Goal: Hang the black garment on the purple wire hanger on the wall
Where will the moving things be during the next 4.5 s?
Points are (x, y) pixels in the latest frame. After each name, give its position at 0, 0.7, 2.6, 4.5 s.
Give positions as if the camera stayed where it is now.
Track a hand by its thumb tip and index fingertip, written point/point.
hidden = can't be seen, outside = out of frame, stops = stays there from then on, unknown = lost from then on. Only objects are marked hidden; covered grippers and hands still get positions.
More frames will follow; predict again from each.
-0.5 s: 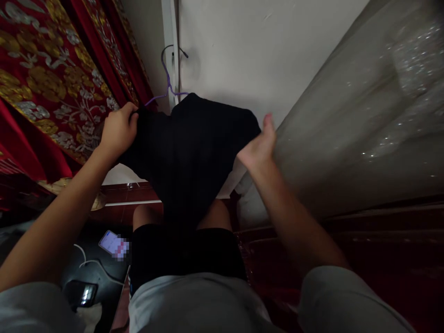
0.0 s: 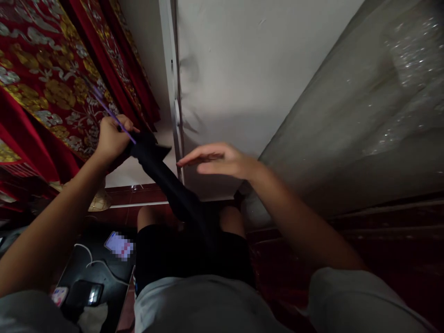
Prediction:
black garment: (173, 190) (170, 161) (171, 156) (180, 152)
purple wire hanger: (114, 118) (191, 93) (183, 98) (183, 98)
left hand: (134, 131)/(123, 133) (129, 142)/(146, 145) (158, 195)/(162, 196) (114, 147)/(121, 153)
right hand: (198, 171)/(181, 165) (210, 142)/(228, 116) (191, 200)/(191, 204) (198, 167)/(198, 174)

